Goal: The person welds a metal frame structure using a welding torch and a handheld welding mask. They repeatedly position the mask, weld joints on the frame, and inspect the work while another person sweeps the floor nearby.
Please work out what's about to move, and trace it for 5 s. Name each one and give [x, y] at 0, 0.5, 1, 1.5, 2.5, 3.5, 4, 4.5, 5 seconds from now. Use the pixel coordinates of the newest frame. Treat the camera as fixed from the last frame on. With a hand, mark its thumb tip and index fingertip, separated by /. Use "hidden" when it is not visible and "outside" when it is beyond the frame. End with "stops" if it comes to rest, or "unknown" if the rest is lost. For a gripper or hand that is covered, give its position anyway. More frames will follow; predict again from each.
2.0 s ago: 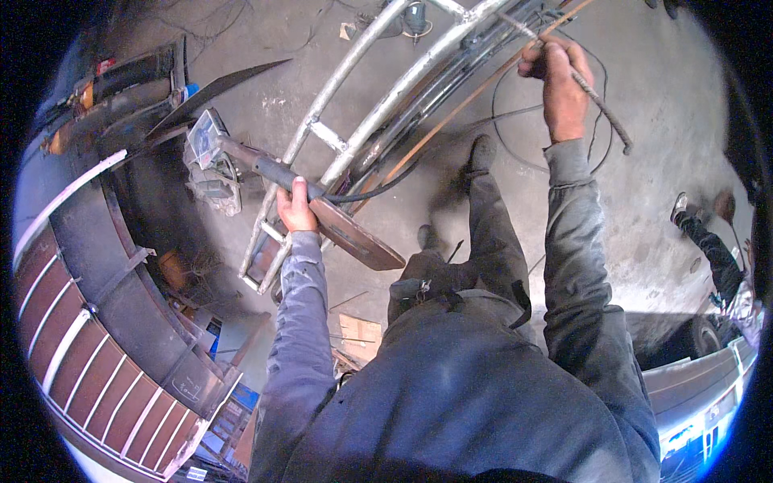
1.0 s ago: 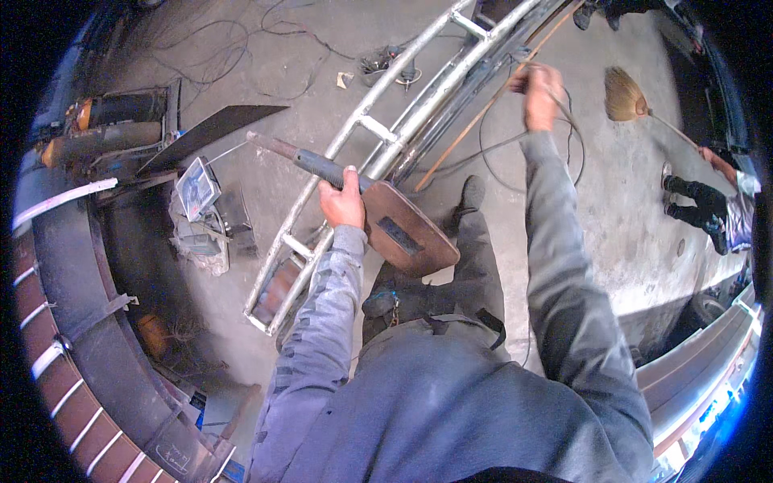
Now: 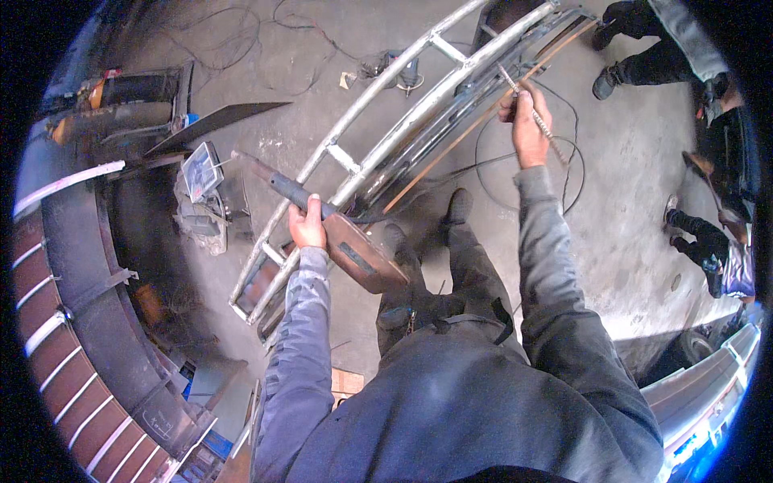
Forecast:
brown handheld welding mask: [362, 255] [359, 253] [364, 242] [358, 239] [349, 328] [401, 339] [426, 287] [459, 281] hidden
welding torch (electrode holder): [281, 184] [280, 188] [272, 195] [274, 194] [287, 289] stops
bent rebar chipping rod: [534, 114] [508, 242] [525, 311] [519, 333] [553, 318] [453, 284] [492, 272] [527, 272] hidden
left hand: [314, 196]/[310, 200] [314, 194]/[310, 200] [319, 183]/[308, 185] [324, 173]/[312, 175] [347, 262]/[356, 255] [431, 267]/[454, 282] [499, 250]/[504, 271] [531, 254]/[536, 270] unknown
right hand: [521, 93]/[509, 91] [498, 233]/[496, 228] [516, 301]/[512, 302] [511, 322]/[509, 319] [545, 314]/[544, 313] [503, 320]/[512, 290] outside outside outside

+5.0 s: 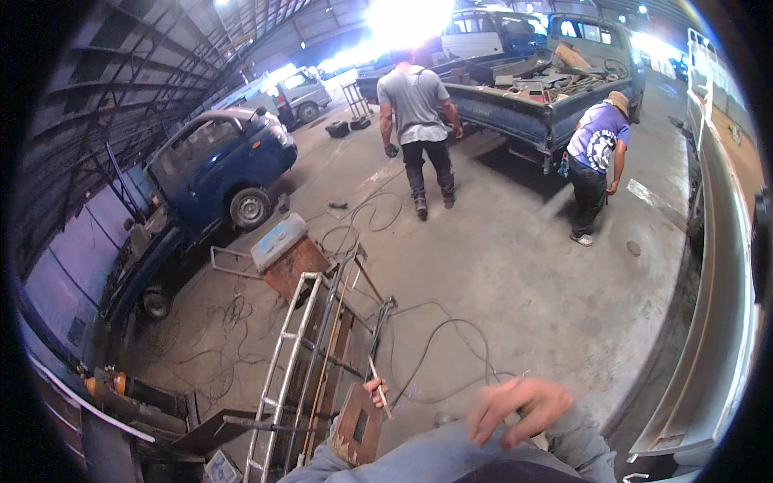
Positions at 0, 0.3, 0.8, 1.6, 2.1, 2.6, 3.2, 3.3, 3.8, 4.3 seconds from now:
brown handheld welding mask: hidden hidden hidden [370, 431] [368, 433] [369, 435] [372, 428] [374, 423] [380, 432] [389, 438]
right hand: [513, 445]/[487, 436] [541, 479]/[459, 460] outside/[449, 458] outside outside outside/[480, 482] outside/[492, 474] outside/[496, 471] [582, 467]/[533, 442] [547, 453]/[503, 426]

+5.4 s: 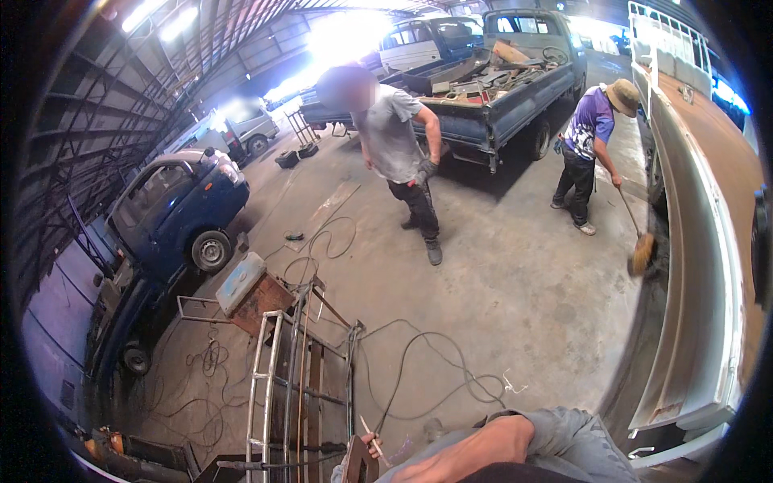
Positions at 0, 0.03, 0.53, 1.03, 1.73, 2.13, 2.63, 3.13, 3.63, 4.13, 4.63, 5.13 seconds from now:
brown handheld welding mask: [360, 462] [359, 464] [350, 461] [362, 463] outside outside outside outside outside outside outside outside
bent rebar chipping rod: [374, 441] [374, 442] [370, 440] [382, 415] [381, 462] outside outside outside outside outside outside outside
left hand: [368, 435]/[378, 436] [368, 435]/[378, 436] [364, 431]/[374, 433] [380, 409]/[382, 418] [378, 457]/[384, 456] outside outside outside outside outside outside outside
right hand: outside outside [499, 440]/[482, 429] [518, 430]/[503, 415] [462, 427]/[454, 420] outside outside outside [339, 479]/[339, 478] [331, 458]/[330, 459] [310, 445]/[312, 445] [254, 462]/[257, 461]

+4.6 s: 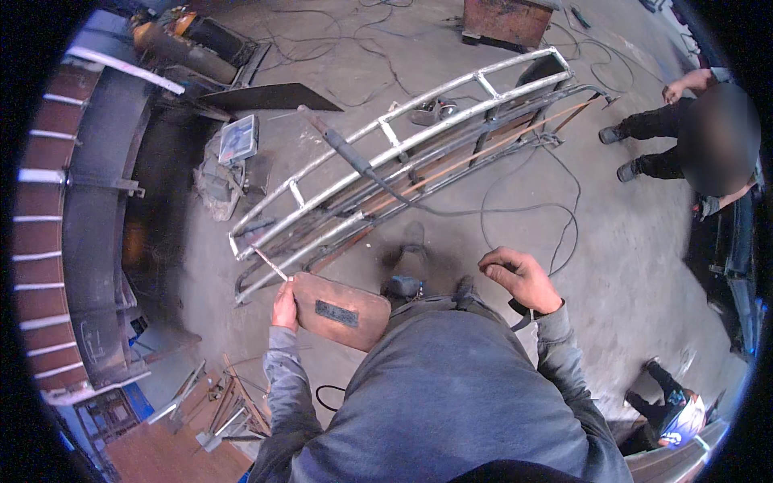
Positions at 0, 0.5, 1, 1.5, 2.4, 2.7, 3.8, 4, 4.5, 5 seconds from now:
brown handheld welding mask: [339, 312] [311, 269] [303, 279] [292, 280] [288, 326] [285, 312] [312, 297] [331, 325] [346, 357] [363, 367]
welding torch (electrode holder): [338, 142] [338, 142] [335, 138] [344, 149] [342, 133] [333, 134] [389, 178] [428, 218] [489, 275] [502, 305]
bent rebar chipping rod: [275, 268] [265, 215] [251, 232] [242, 238] [236, 292] [238, 273] [259, 258] [272, 294] [280, 332] [305, 340]
left hand: [288, 279]/[297, 276] [268, 229]/[282, 232] [257, 242]/[266, 247] [248, 246]/[260, 249] [257, 305]/[260, 302] [260, 292]/[262, 286] [282, 283]/[287, 274] [298, 319]/[302, 308] [302, 344]/[308, 335] [324, 354]/[334, 346]
right hand: [489, 272]/[485, 266] [383, 191]/[383, 186] [357, 160]/[359, 155] [348, 168]/[359, 159] [348, 152]/[359, 139] [343, 144]/[346, 139] [411, 208]/[398, 194] [449, 259]/[433, 239] [501, 312]/[484, 295] [509, 335]/[494, 319]

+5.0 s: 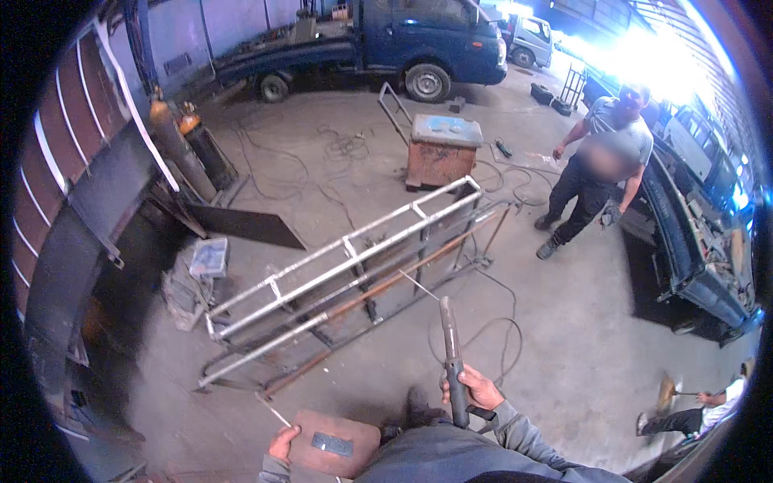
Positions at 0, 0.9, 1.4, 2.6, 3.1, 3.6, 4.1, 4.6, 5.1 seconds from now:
brown handheld welding mask: [333, 443] [372, 425] [415, 390] [411, 227] [423, 215] [430, 188] [435, 185] [433, 187] [467, 186]
welding torch (electrode holder): [453, 360] [503, 355] [564, 283] [504, 219] [495, 216] [483, 218] [481, 224] [478, 229] [492, 227]
bent rebar chipping rod: [277, 414] [312, 392] [363, 353] [380, 227] [428, 208] [431, 172] [432, 171] [433, 175] [444, 186]
left hand: [295, 426]/[305, 425] [336, 403]/[335, 411] [390, 373]/[385, 375] [403, 228]/[387, 233] [432, 210]/[419, 220] [435, 180]/[420, 187] [438, 179]/[423, 185] [437, 182]/[422, 189] [467, 186]/[455, 196]
right hand: [462, 369]/[448, 367] [519, 377]/[503, 360] [577, 299]/[557, 289] [518, 222]/[510, 220] [512, 212]/[500, 215] [500, 215]/[491, 221] [498, 224]/[485, 220] [496, 228]/[486, 228] [494, 227]/[483, 227]

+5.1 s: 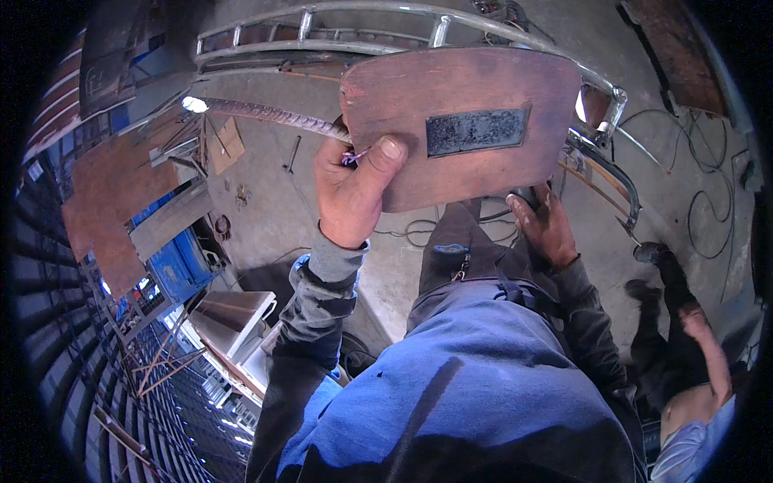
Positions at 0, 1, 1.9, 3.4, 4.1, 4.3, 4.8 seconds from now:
brown handheld welding mask: [459, 128] [444, 131] [317, 81] [435, 114] [324, 88] [334, 89] [434, 123]
welding torch (electrode holder): [522, 196] [526, 193] [510, 159] [521, 185] [511, 166] [513, 166] [517, 190]
bent rebar chipping rod: [280, 117] [268, 129] [193, 186] [266, 132] [205, 189] [211, 193] [270, 162]
left hand: [396, 145]/[388, 116] [380, 152]/[373, 123] [252, 148]/[247, 121] [371, 141]/[368, 119] [259, 152]/[258, 122] [269, 153]/[264, 124] [375, 158]/[365, 127]

